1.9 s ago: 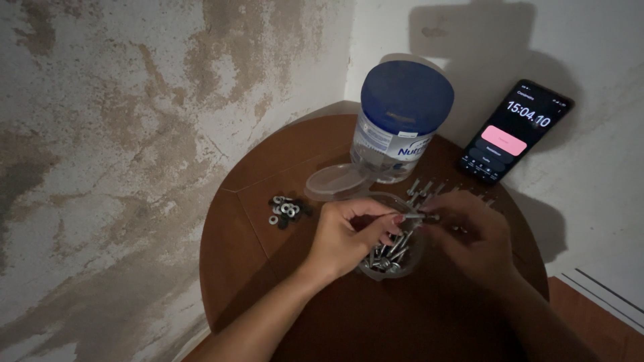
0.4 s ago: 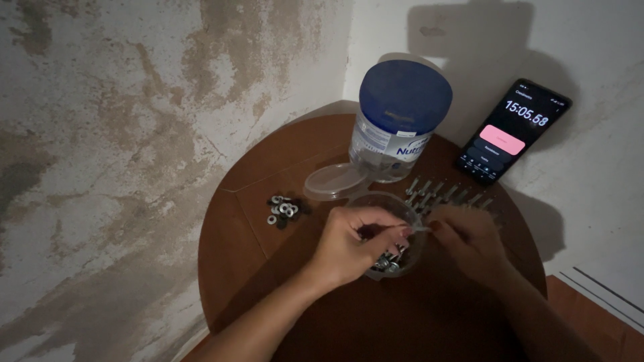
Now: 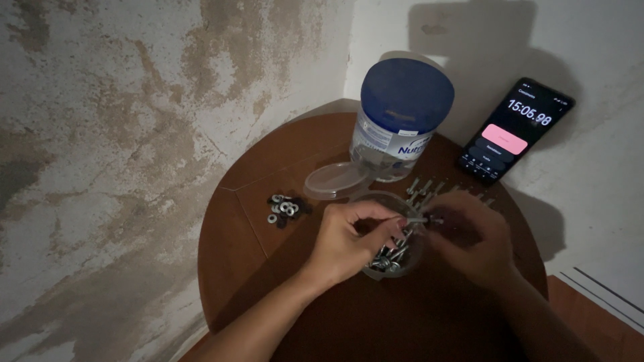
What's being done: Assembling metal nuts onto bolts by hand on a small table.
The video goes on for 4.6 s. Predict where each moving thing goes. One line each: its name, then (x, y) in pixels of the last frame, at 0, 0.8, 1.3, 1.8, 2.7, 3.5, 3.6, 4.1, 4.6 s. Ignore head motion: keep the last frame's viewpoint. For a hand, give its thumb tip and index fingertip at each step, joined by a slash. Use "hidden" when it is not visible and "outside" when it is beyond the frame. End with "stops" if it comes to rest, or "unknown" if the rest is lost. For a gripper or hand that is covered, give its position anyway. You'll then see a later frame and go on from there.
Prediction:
silver metal bolt: (422, 220) (425, 227) (424, 220) (425, 233) (423, 232) (424, 224) stops
small metal nut: (404, 220) (412, 227) (406, 220) (413, 233) (411, 232) (406, 223) (408, 224) (411, 226) (407, 222)
left hand: (400, 223)/(405, 221) (408, 231)/(412, 229) (400, 222)/(407, 223) (409, 235)/(415, 232) (407, 233)/(413, 231) (401, 225)/(406, 223) (402, 227)/(407, 223) (407, 230)/(411, 227) (402, 226)/(407, 225)
right hand: (429, 233)/(429, 207) (441, 223)/(425, 220) (430, 231)/(431, 211) (439, 220)/(428, 238) (430, 232)/(420, 224) (430, 233)/(427, 209) (428, 232)/(423, 213) (437, 230)/(419, 226) (434, 234)/(427, 212)

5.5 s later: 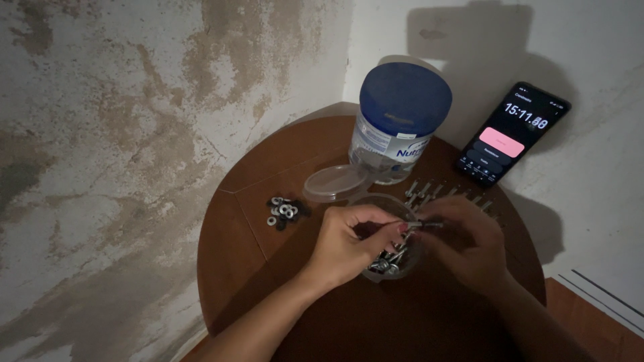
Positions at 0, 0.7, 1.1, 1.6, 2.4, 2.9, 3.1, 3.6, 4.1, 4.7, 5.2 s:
silver metal bolt: (424, 224) (421, 234) (425, 225) (422, 238) (423, 237) (425, 224) (426, 226) (423, 238) (426, 227) (423, 239) (429, 232)
small metal nut: (406, 224) (411, 233) (407, 224) (412, 237) (413, 236) (406, 223) (407, 225) (413, 237) (408, 226) (415, 238) (411, 230)
left hand: (402, 227)/(406, 228) (408, 237)/(415, 234) (402, 227)/(405, 226) (409, 239)/(415, 238) (409, 239)/(415, 237) (402, 226)/(407, 228) (402, 225)/(406, 227) (411, 240)/(415, 239) (401, 226)/(407, 227) (412, 241)/(417, 240) (403, 229)/(409, 230)
right hand: (422, 235)/(425, 212) (433, 221)/(417, 240) (420, 232)/(419, 210) (434, 229)/(421, 249) (428, 230)/(415, 237) (418, 240)/(418, 210) (423, 235)/(420, 211) (434, 227)/(421, 246) (418, 236)/(421, 215) (432, 231)/(421, 242) (416, 242)/(419, 222)

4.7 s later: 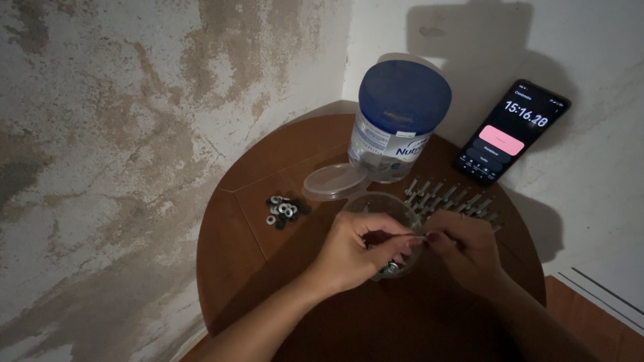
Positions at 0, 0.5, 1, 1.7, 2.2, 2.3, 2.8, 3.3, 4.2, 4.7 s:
silver metal bolt: (423, 238) (429, 231) (425, 240) (430, 232) (427, 242) (425, 241) (432, 234) (427, 236) (422, 225) (423, 226)
small metal nut: (415, 237) (410, 229) (417, 239) (412, 230) (419, 241) (416, 239) (413, 231) (418, 235) (413, 224) (413, 227)
left hand: (411, 240)/(417, 240) (402, 229)/(408, 230) (415, 241)/(417, 241) (405, 233)/(409, 234) (418, 243)/(420, 241) (415, 241)/(418, 242) (408, 232)/(409, 237) (413, 244)/(418, 240) (410, 234)/(410, 212) (413, 234)/(418, 221)
right hand: (432, 230)/(421, 241) (416, 241)/(418, 221) (433, 232)/(421, 243) (420, 239)/(419, 222) (433, 230)/(423, 245) (431, 232)/(418, 235) (418, 241)/(419, 222) (432, 231)/(421, 236) (431, 218)/(423, 228) (437, 214)/(427, 236)

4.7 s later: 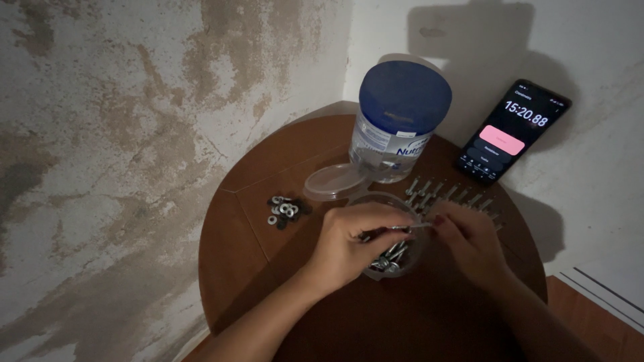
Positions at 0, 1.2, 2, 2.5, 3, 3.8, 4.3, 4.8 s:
left hand: (414, 233)/(418, 220) (406, 229)/(408, 210) (412, 236)/(415, 218) (408, 233)/(407, 212) (413, 238)/(414, 219) (413, 240)/(415, 222) (412, 237)/(412, 219) (417, 243)/(420, 225)
right hand: (437, 213)/(427, 235) (434, 223)/(425, 216) (434, 216)/(424, 235) (428, 230)/(422, 217) (438, 217)/(430, 237) (435, 224)/(419, 238) (433, 228)/(423, 228) (429, 225)/(424, 246)

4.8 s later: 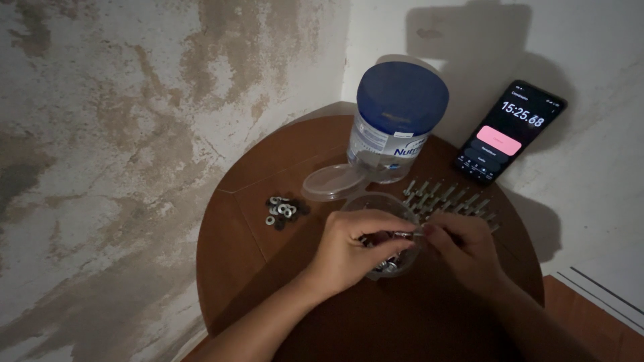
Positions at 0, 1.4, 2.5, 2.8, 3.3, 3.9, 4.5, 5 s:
silver metal bolt: (419, 234) (424, 229) (424, 227) (421, 228) (417, 230) (412, 222) (449, 201) (456, 189)
small metal nut: (414, 234) (412, 230) (411, 229) (411, 231) (411, 231) (400, 222) (311, 162) hidden
left hand: (415, 243)/(417, 225) (412, 239)/(411, 223) (410, 238)/(408, 220) (411, 240)/(412, 224) (410, 240)/(410, 221) (400, 229)/(399, 209) (308, 166)/(312, 164) (279, 195)/(287, 201)
right hand: (427, 225)/(422, 246) (426, 227)/(419, 227) (424, 228)/(420, 223) (432, 225)/(414, 223) (429, 225)/(419, 239) (421, 224)/(410, 217) (455, 213)/(452, 192) (452, 198)/(459, 185)

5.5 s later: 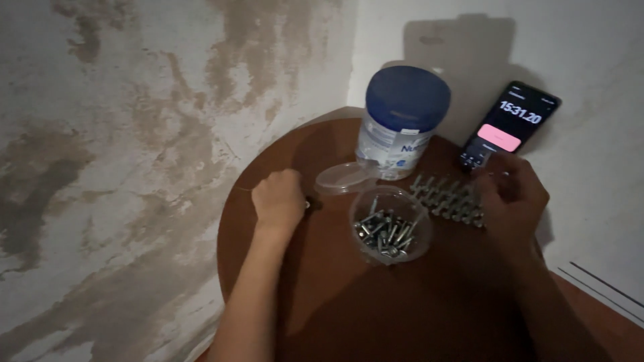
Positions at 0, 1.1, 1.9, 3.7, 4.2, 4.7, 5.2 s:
silver metal bolt: (481, 172) (446, 217) (441, 213) hidden hidden hidden hidden
silver metal bolt with nut: hidden hidden hidden hidden (418, 209) (386, 221) (402, 214)
left hand: (288, 192)/(294, 193) (394, 228)/(395, 222) (398, 241)/(400, 235) (508, 222)/(506, 225) (396, 230)/(407, 226) (382, 232)/(391, 211) (396, 237)/(396, 207)
right hand: (483, 173)/(488, 162) (450, 219)/(441, 212) (448, 215)/(440, 208) (536, 235)/(538, 220) (435, 231)/(433, 219) (397, 243)/(391, 224) (409, 229)/(410, 203)

